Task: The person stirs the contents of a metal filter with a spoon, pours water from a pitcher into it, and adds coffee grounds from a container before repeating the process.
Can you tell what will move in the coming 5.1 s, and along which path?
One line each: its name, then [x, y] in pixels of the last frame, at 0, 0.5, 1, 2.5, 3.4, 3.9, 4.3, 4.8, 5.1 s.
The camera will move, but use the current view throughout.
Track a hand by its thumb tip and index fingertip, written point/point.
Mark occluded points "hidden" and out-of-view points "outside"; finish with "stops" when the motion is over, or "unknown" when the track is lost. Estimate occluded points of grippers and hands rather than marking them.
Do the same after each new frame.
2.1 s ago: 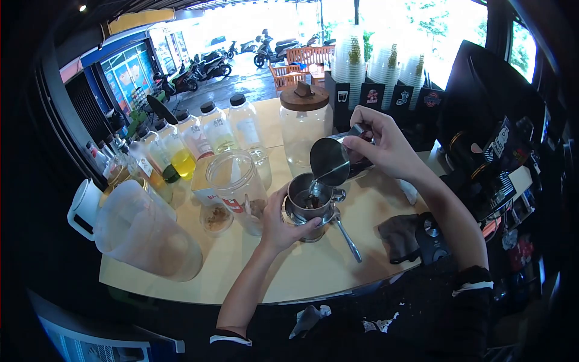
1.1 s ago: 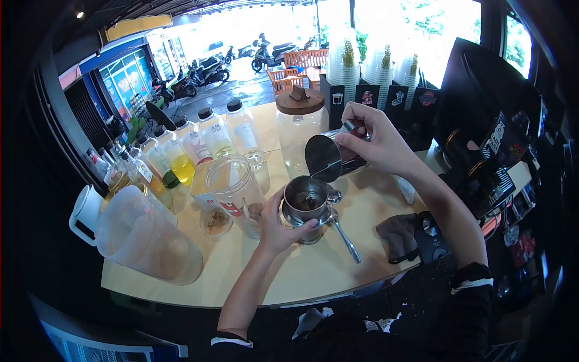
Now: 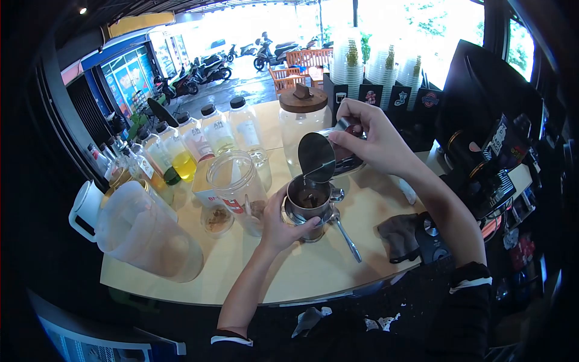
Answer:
small steel pitcher: [329, 155] [322, 154] [340, 153] [357, 195] [347, 176] stops
metal spoon: [346, 235] [346, 235] [346, 235] [346, 235] [401, 194] [329, 190] [321, 193] [320, 196] [325, 194]
right hand: [329, 134]/[346, 129] [320, 134]/[333, 130] [338, 136]/[355, 130] [381, 183]/[382, 184] [405, 197]/[399, 190] [340, 206]/[329, 192] [333, 212]/[320, 192] [331, 211]/[320, 195] [328, 211]/[319, 195]

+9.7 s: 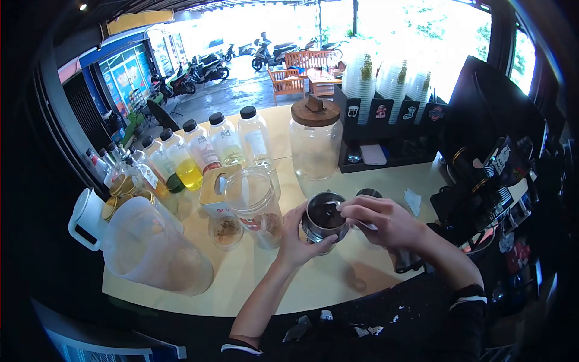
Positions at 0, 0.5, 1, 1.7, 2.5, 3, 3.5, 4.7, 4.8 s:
metal spoon: [346, 213] [345, 212] [336, 217] [311, 181] [360, 198] [360, 211] [358, 214] [354, 213] [351, 211]
right hand: [353, 228]/[346, 216] [351, 224]/[342, 212] [340, 219]/[336, 209] [296, 176]/[311, 182] [357, 194]/[345, 195] [358, 217]/[352, 210] [357, 226]/[353, 216] [352, 224]/[348, 215] [350, 217]/[346, 209]

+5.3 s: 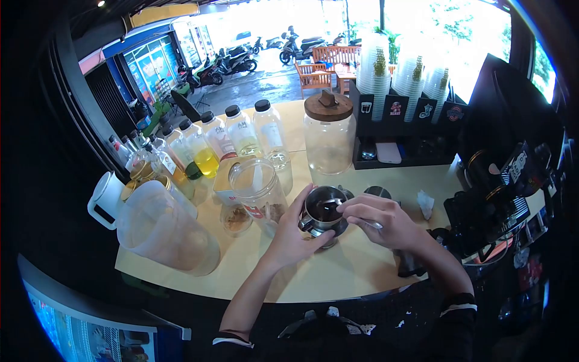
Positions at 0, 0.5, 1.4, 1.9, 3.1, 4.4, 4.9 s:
small steel pitcher: [377, 193] [377, 193] [377, 193] [377, 193] [377, 193] [379, 184] [354, 180]
metal spoon: [350, 214] [349, 208] [348, 213] [359, 198] [360, 253] stops
right hand: [346, 224]/[344, 214] [345, 216]/[341, 208] [345, 221]/[341, 213] [376, 205]/[369, 201] [358, 280]/[356, 259] [397, 163]/[400, 172] [357, 154]/[367, 161]

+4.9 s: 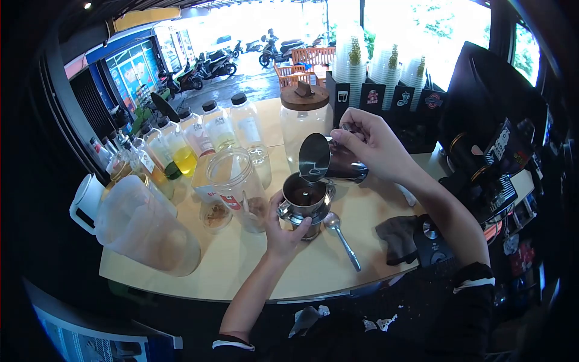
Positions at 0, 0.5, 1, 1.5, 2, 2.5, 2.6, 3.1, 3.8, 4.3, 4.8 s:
small steel pitcher: [331, 159] [321, 163] [317, 164] [316, 162] [327, 156] [327, 157] [323, 159] [320, 158] [347, 162] [335, 157] [359, 192]
right hand: [331, 131]/[342, 138] [315, 136]/[329, 138] [308, 141]/[326, 138] [307, 139]/[326, 134] [319, 132]/[336, 131] [320, 130]/[340, 133] [315, 133]/[335, 134] [313, 136]/[331, 134] [346, 137]/[362, 138] [338, 128]/[350, 134] [375, 172]/[381, 177]

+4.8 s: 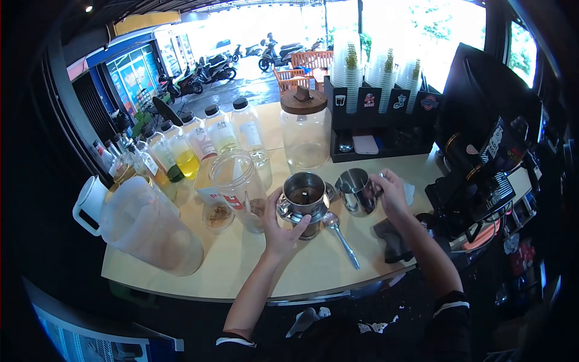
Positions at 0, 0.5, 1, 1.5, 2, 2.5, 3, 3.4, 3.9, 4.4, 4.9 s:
small steel pitcher: [356, 192] [358, 197] [348, 206] stops
metal spoon: [342, 239] [342, 239] [343, 239] [358, 228] [323, 193] [325, 188] [324, 186] [325, 189] [325, 186] [321, 182] [341, 183]
left hand: [308, 214]/[285, 188] [285, 203]/[287, 208] [277, 195]/[287, 201] [278, 192]/[286, 201] [280, 191]/[286, 200] [282, 194]/[287, 201] [281, 193]/[286, 202] [277, 189]/[284, 199] [275, 186]/[283, 198] [274, 185]/[281, 194] [279, 188]/[282, 194]
right hand: [372, 172]/[377, 177] [376, 187]/[378, 195] [357, 242]/[346, 232] [360, 239]/[361, 229] [334, 210]/[321, 193] [334, 201]/[323, 187] [330, 196]/[321, 184] [330, 200]/[322, 187] [328, 195]/[319, 183] [334, 197]/[320, 184] [347, 187]/[341, 191]

